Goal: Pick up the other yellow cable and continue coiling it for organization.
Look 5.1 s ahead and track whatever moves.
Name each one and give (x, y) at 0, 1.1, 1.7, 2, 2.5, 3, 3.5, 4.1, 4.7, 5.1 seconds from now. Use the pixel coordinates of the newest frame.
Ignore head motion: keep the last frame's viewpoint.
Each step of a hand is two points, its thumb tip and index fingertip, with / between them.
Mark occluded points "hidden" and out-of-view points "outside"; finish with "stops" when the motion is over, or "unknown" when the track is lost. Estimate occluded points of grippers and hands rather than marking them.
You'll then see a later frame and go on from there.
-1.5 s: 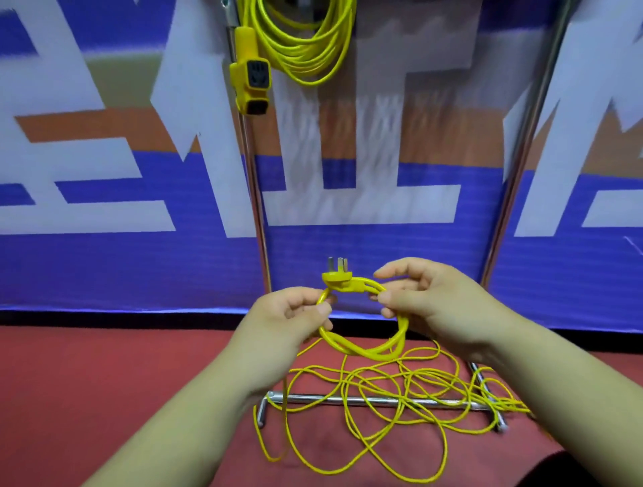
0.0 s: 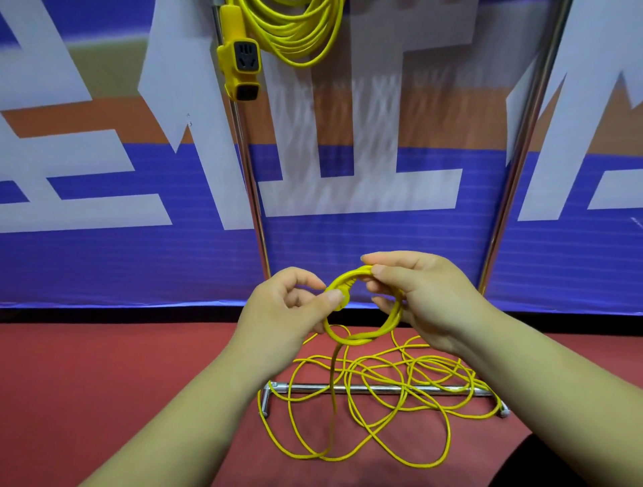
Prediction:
yellow extension cable with plug: (364, 339) (354, 349) (350, 341) (351, 346) (356, 344) (359, 342) (353, 359) (359, 365) (359, 365) (365, 368)
left hand: (340, 296)/(323, 292) (316, 271)/(332, 290) (321, 310)/(314, 282) (323, 293)/(321, 282) (327, 294)/(329, 284) (326, 295)/(327, 283) (295, 286)/(305, 271) (275, 261)/(285, 274) (310, 277)/(315, 296) (317, 276)/(326, 290)
right hand: (372, 270)/(359, 262) (364, 292)/(358, 293) (361, 291)/(351, 280) (365, 278)/(365, 274) (371, 274)/(355, 274) (372, 289)/(358, 277) (397, 243)/(388, 229) (384, 273)/(380, 269) (348, 321)/(345, 307) (345, 313)/(354, 322)

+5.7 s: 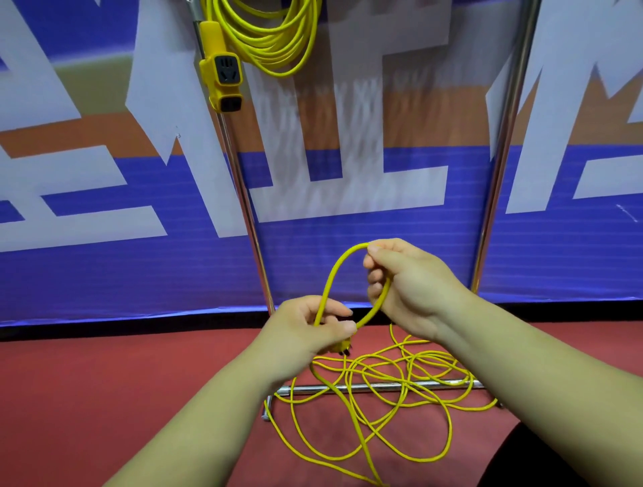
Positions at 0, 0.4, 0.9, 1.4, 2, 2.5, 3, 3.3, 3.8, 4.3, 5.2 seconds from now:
yellow extension cable with plug: (357, 363) (364, 360) (368, 357) (354, 358) (366, 364) (361, 359) (352, 358) (352, 359) (358, 360) (358, 358) (352, 361)
left hand: (351, 326)/(348, 316) (350, 331)/(342, 327) (325, 309)/(322, 307) (314, 329)/(315, 304) (278, 272)/(289, 280) (341, 312)/(336, 305) (307, 292)/(310, 296) (299, 290)/(302, 284) (272, 293)/(280, 305) (309, 293)/(328, 302) (299, 283)/(317, 292)
right hand: (368, 249)/(367, 249) (384, 248)/(381, 251) (350, 312)/(344, 277) (352, 319)/(346, 292) (374, 326)/(374, 303) (372, 326)/(358, 292) (350, 290)/(359, 266) (344, 290)/(343, 294) (382, 257)/(367, 265) (333, 287)/(333, 286) (358, 258)/(365, 257)

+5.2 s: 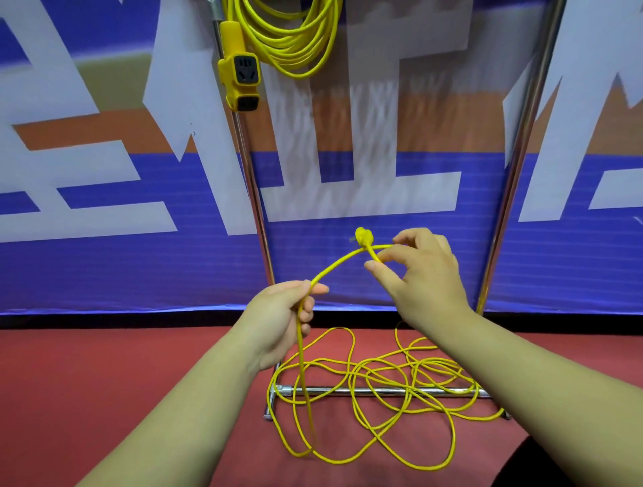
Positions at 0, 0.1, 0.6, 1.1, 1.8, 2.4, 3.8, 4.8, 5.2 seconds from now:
yellow extension cable with plug: (360, 365) (359, 365) (357, 366) (356, 370) (367, 360) (364, 367) (355, 360) (302, 332) (312, 310)
left hand: (309, 284)/(327, 294) (317, 270)/(335, 284) (301, 287)/(314, 295) (322, 302)/(322, 297) (319, 307)/(315, 312) (322, 294)/(340, 288) (320, 288)/(330, 275) (253, 240)/(261, 226) (228, 245)/(232, 231)
right hand: (369, 262)/(376, 261) (355, 272)/(361, 274) (354, 273)/(361, 249) (341, 294)/(338, 273) (380, 255)/(382, 241) (362, 275)/(359, 265) (358, 279)/(352, 259) (297, 331)/(309, 318) (314, 321)/(330, 310)

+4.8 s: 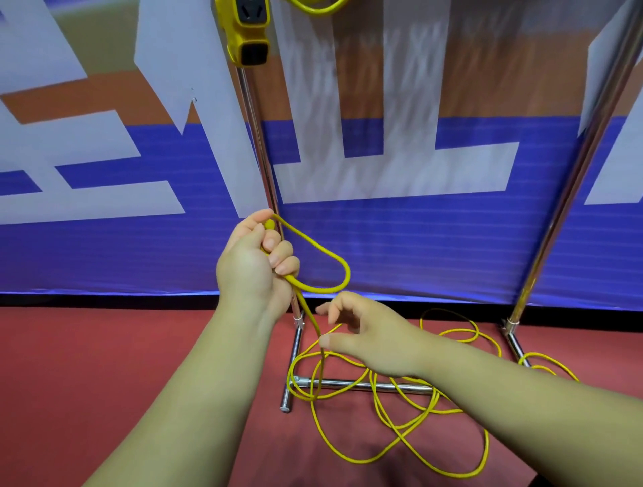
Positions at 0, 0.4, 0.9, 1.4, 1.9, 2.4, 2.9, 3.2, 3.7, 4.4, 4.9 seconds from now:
yellow extension cable with plug: (323, 346) (336, 318) (354, 341) (385, 372) (385, 370) (376, 343) (366, 366) (374, 356) (354, 308) (339, 342) (338, 328)
left hand: (264, 232)/(273, 215) (234, 237)/(238, 221) (356, 320)/(355, 307) (289, 240)/(296, 247) (250, 252)/(259, 240) (305, 277)/(324, 268) (334, 266)/(354, 287) (332, 263)/(337, 273) (262, 258)/(267, 253) (297, 305)/(309, 281) (273, 236)/(275, 202)
right hand: (318, 342)/(331, 327) (338, 331)/(358, 319) (375, 309)/(383, 303) (405, 298)/(424, 292) (416, 297)/(420, 293) (434, 265)/(422, 261) (382, 282)/(381, 275) (356, 312)/(374, 302) (371, 315)/(376, 311) (357, 342)/(358, 334) (350, 338)/(373, 328)

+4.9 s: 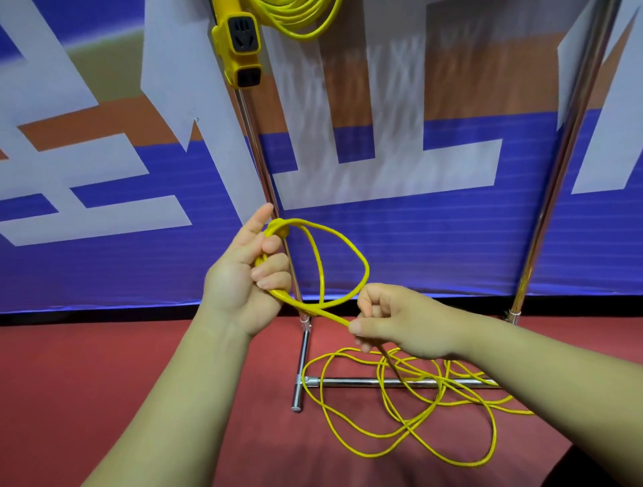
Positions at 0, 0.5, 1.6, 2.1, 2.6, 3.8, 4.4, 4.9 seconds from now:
yellow extension cable with plug: (337, 318) (338, 339) (323, 318) (324, 340) (335, 339) (367, 340) (349, 324) (362, 354)
left hand: (274, 238)/(274, 207) (286, 262)/(301, 245) (283, 252)/(285, 223) (298, 275)/(315, 272) (334, 285)/(330, 302) (369, 285)/(370, 291) (300, 239)/(311, 242) (250, 270)/(258, 258)
right hand: (349, 327)/(369, 318) (359, 308)/(389, 293) (329, 331)/(360, 328) (371, 301)/(383, 295) (376, 283)/(380, 276) (389, 251)/(384, 240) (367, 293)/(381, 287) (391, 268)/(389, 269)

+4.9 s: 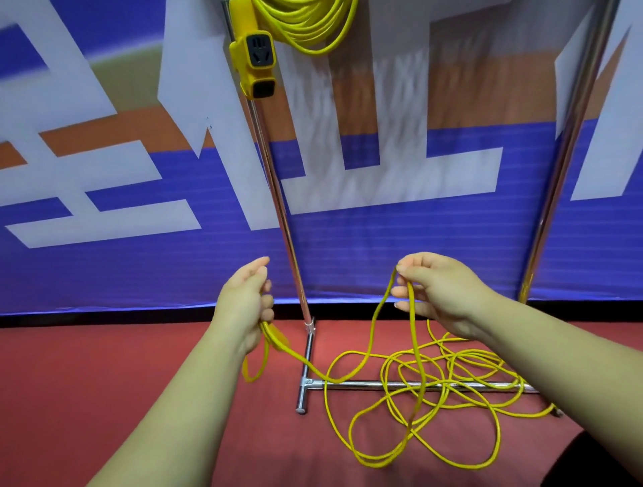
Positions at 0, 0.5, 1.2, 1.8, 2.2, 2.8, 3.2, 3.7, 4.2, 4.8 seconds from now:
yellow extension cable with plug: (369, 351) (361, 340) (383, 333) (384, 357) (382, 351) (380, 353) (375, 345) (374, 344) (332, 339) (324, 336)
left hand: (262, 271)/(269, 259) (314, 274)/(333, 264) (380, 293)/(376, 262) (348, 287)/(363, 242) (341, 272)/(359, 249) (333, 272)/(354, 240) (332, 262)/(351, 236) (346, 284)/(371, 268) (289, 244)/(302, 229) (226, 249)/(234, 233)
right hand: (397, 269)/(394, 270) (397, 264)/(396, 256) (385, 262)/(391, 253) (393, 270)/(391, 262) (384, 267)/(387, 259) (387, 275)/(389, 266) (384, 282)/(385, 271) (388, 267)/(396, 260) (341, 348)/(357, 334) (343, 349)/(358, 352)

